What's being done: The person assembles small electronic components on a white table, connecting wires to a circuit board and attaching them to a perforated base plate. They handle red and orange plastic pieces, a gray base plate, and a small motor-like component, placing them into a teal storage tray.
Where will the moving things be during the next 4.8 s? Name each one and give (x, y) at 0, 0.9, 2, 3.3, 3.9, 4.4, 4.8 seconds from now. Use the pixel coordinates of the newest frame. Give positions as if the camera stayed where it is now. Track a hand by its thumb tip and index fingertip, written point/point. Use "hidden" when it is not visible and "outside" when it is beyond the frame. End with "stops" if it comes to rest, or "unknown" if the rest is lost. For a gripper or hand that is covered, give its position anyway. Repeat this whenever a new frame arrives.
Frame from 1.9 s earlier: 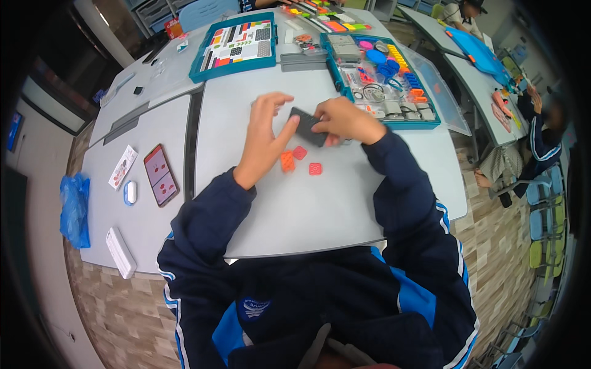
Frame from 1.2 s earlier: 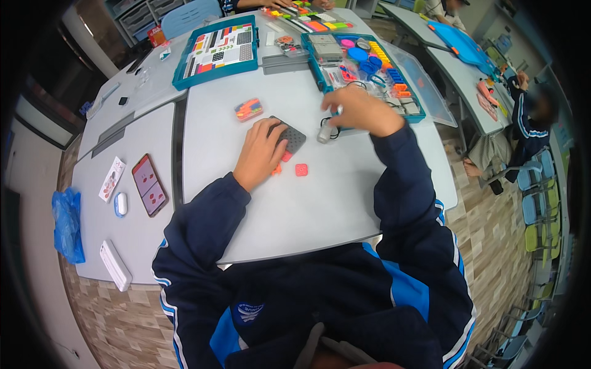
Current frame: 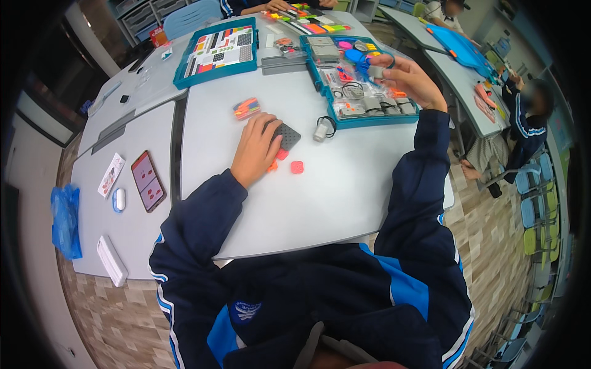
small gray module with blue cable: (376, 71) (298, 135) (279, 141) (331, 175) (367, 168) (384, 139) (383, 105)
left hand: (280, 138)/(280, 123) (289, 139)/(291, 135) (279, 148)/(283, 135) (324, 189)/(326, 161) (365, 183)/(363, 164) (379, 151)/(378, 132) (384, 118)/(380, 101)
right hand: (384, 73)/(371, 62) (304, 138)/(295, 121) (306, 153)/(295, 135) (336, 164)/(327, 155) (380, 181)/(373, 157) (392, 144)/(386, 124) (424, 88)/(409, 82)

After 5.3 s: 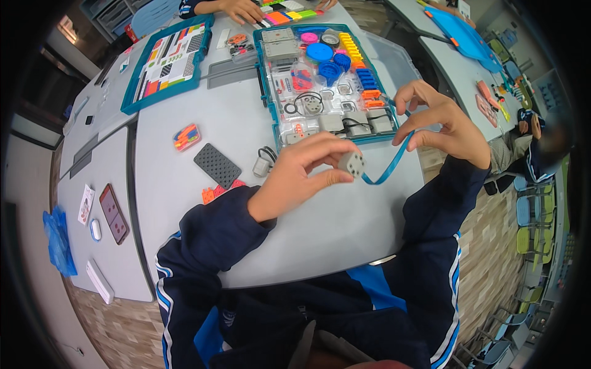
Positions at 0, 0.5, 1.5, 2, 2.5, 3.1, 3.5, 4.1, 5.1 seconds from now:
small gray module with blue cable: (352, 164) (355, 171) (387, 125) (370, 150) (340, 112) (350, 137) (347, 133) (347, 134) (356, 137)
left hand: (351, 183)/(358, 150) (356, 186)/(357, 159) (329, 139)/(333, 114) (352, 159)/(357, 149) (328, 103)/(336, 106) (339, 125)/(333, 125) (338, 126)/(335, 129) (346, 128)/(348, 114) (360, 131)/(369, 138)
right hand: (406, 155)/(402, 136) (384, 145)/(359, 125) (385, 107)/(370, 101) (362, 143)/(348, 138) (365, 94)/(356, 77) (361, 163)/(355, 131) (352, 151)/(361, 127) (368, 137)/(373, 125) (364, 130)/(377, 116)

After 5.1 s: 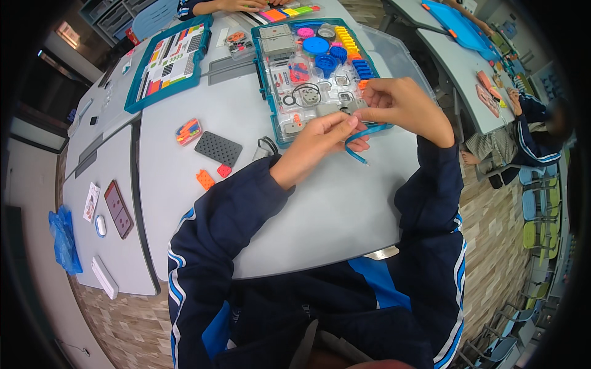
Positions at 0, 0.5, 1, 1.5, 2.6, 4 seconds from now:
small gray module with blue cable: (352, 124) (357, 124) (347, 114) (364, 134) (356, 85) (336, 68)
left hand: (354, 117)/(366, 125) (351, 117)/(360, 114) (342, 105)/(355, 102) (361, 132)/(373, 130) (335, 81)/(327, 74) (343, 77)/(338, 57)
right hand: (360, 116)/(373, 103) (370, 125)/(365, 109) (392, 118)/(388, 107) (417, 105)/(405, 81) (368, 59)/(358, 59) (366, 63)/(363, 54)

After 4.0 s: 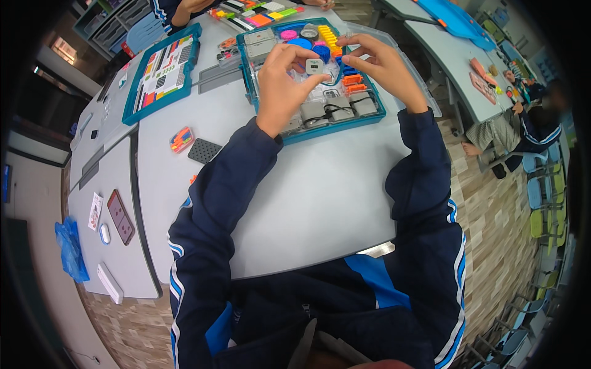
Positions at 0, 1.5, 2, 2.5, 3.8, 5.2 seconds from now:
small gray module with blue cable: (315, 66) (339, 49) (317, 75) (318, 73) (315, 82) (327, 83)
left hand: (322, 75)/(315, 56) (306, 42)/(303, 30) (304, 78)/(301, 64) (309, 65)/(310, 59) (295, 96)/(306, 91) (323, 93)/(320, 90)
right hand: (345, 58)/(342, 50) (327, 61)/(351, 44) (312, 87)/(328, 76) (319, 84)/(321, 67) (318, 86)/(313, 78) (329, 83)/(316, 77)

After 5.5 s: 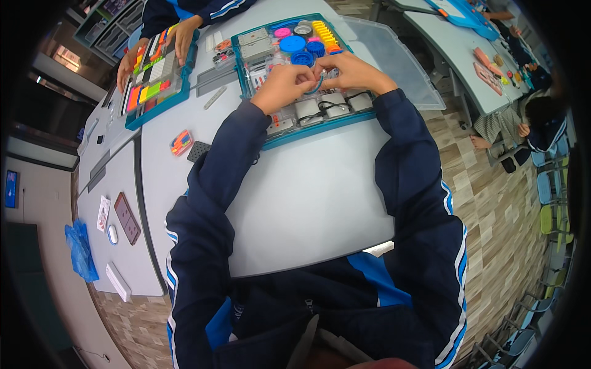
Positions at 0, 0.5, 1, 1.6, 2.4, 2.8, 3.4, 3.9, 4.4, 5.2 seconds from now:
left hand: (314, 85)/(311, 84) (306, 91)/(310, 86) (303, 87)/(306, 80) (299, 78)/(300, 75) (302, 79)/(305, 77) (299, 81)/(304, 77) (296, 81)/(300, 77) (293, 95)/(292, 90) (301, 85)/(301, 80) (303, 78)/(303, 75)
right hand: (322, 88)/(319, 79) (320, 86)/(323, 82) (322, 83)/(329, 82) (327, 80)/(338, 78) (324, 90)/(327, 88) (319, 80)/(319, 83) (311, 80)/(312, 80) (308, 95)/(313, 84) (319, 82)/(327, 81) (320, 92)/(318, 87)

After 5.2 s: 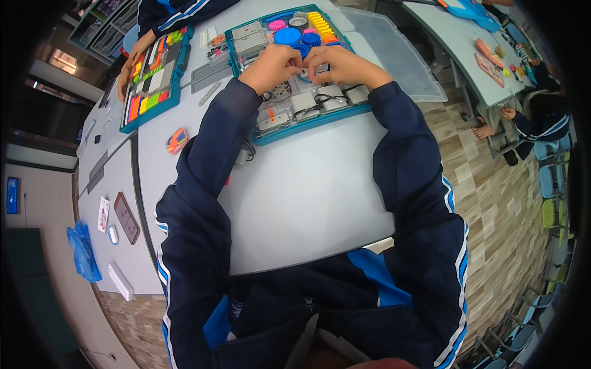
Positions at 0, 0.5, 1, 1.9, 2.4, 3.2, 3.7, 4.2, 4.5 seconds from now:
small gray module with blue cable: (315, 71) (316, 69) (319, 68) (311, 70) (312, 71) (307, 67) (305, 65) (301, 58) (296, 54)
left hand: (299, 70)/(299, 67) (302, 71)/(300, 64) (302, 73)/(301, 66) (305, 73)/(301, 63) (304, 75)/(297, 66) (302, 75)/(292, 66) (270, 224)/(267, 206) (237, 223)/(235, 211) (240, 213)/(238, 202)
right hand: (317, 84)/(314, 80) (318, 85)/(310, 74) (329, 63)/(339, 56) (315, 64)/(307, 63) (318, 78)/(317, 69) (316, 75)/(316, 65) (311, 68)/(312, 56) (309, 55)/(317, 51) (313, 50)/(318, 47)

